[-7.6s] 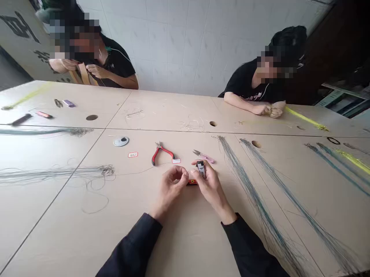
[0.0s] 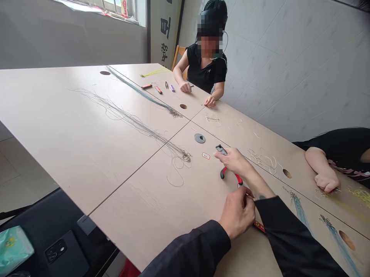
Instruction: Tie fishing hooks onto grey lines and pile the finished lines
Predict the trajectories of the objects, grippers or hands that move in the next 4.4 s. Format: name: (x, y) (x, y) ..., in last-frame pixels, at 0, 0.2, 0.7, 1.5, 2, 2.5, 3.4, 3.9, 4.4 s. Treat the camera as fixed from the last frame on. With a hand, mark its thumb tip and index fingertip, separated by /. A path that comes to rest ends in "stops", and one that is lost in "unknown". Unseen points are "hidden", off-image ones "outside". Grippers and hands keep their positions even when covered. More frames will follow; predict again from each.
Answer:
black and white lighter: (221, 151) (265, 169) (281, 213) (293, 222) (278, 221) (270, 216) hidden hidden hidden
grey fishing line with hook: (199, 158) (212, 166) (212, 173) (229, 184) (229, 184) (233, 186) (230, 191) hidden hidden
left hand: (250, 198)/(255, 200) (246, 192)/(252, 189) (267, 210)/(271, 209) (272, 216)/(270, 218) (271, 208)/(266, 213) (277, 212)/(273, 218) (274, 216)/(269, 218) (269, 215)/(265, 216) (263, 202)/(262, 199)
right hand: (215, 155)/(226, 158) (247, 170)/(263, 179) (276, 211)/(274, 223) (281, 213)/(280, 225) (286, 209)/(270, 225) (273, 209)/(268, 226) outside unknown

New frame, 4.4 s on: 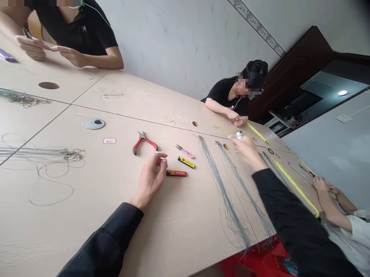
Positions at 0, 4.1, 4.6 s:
left hand: (166, 161)/(167, 158) (160, 164)/(159, 159) (158, 162)/(157, 164)

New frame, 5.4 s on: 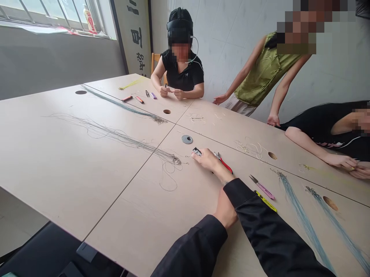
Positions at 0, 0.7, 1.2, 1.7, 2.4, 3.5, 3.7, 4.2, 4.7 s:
black and white lighter: (197, 152) (198, 154) (214, 155) (270, 196) (275, 205) (272, 198) (271, 199) (272, 202) (273, 202)
grey fishing line with hook: (186, 159) (187, 161) (196, 161) (205, 173) (216, 174) (214, 172) (214, 173) (218, 174) (218, 175)
right hand: (193, 155)/(201, 158) (192, 158)/(198, 161) (208, 159)/(218, 161) (258, 192)/(264, 203) (266, 197)/(264, 207) (260, 192)/(260, 202) (259, 193)/(260, 203) (261, 197)/(260, 202) (263, 197)/(260, 202)

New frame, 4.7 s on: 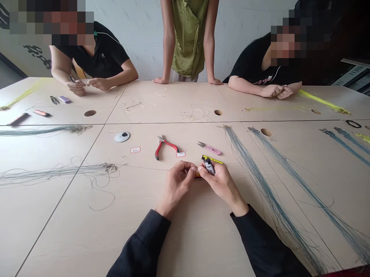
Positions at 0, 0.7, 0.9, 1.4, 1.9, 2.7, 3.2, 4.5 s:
black and white lighter: (209, 167) (210, 169) (210, 169) (210, 169) (207, 168) (202, 173) (205, 172) (207, 169)
right hand: (199, 167)/(200, 173) (200, 168)/(202, 174) (201, 168)/(206, 175) (200, 169)/(202, 173) (208, 160)/(204, 174) (202, 163)/(206, 181) (207, 161)/(206, 180) (196, 167)/(192, 173)

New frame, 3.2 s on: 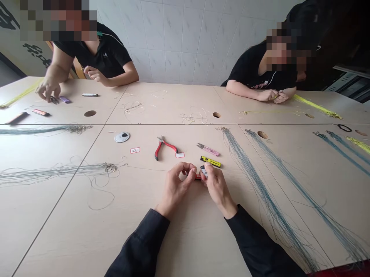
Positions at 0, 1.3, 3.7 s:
black and white lighter: (203, 172) (205, 169) (337, 272)
grey fishing line with hook: (149, 169) (149, 168) (224, 126)
left hand: (195, 168)/(195, 172) (192, 167)/(194, 169) (221, 122)/(221, 121)
right hand: (205, 162)/(205, 179) (195, 167)/(191, 172) (316, 250)/(307, 236)

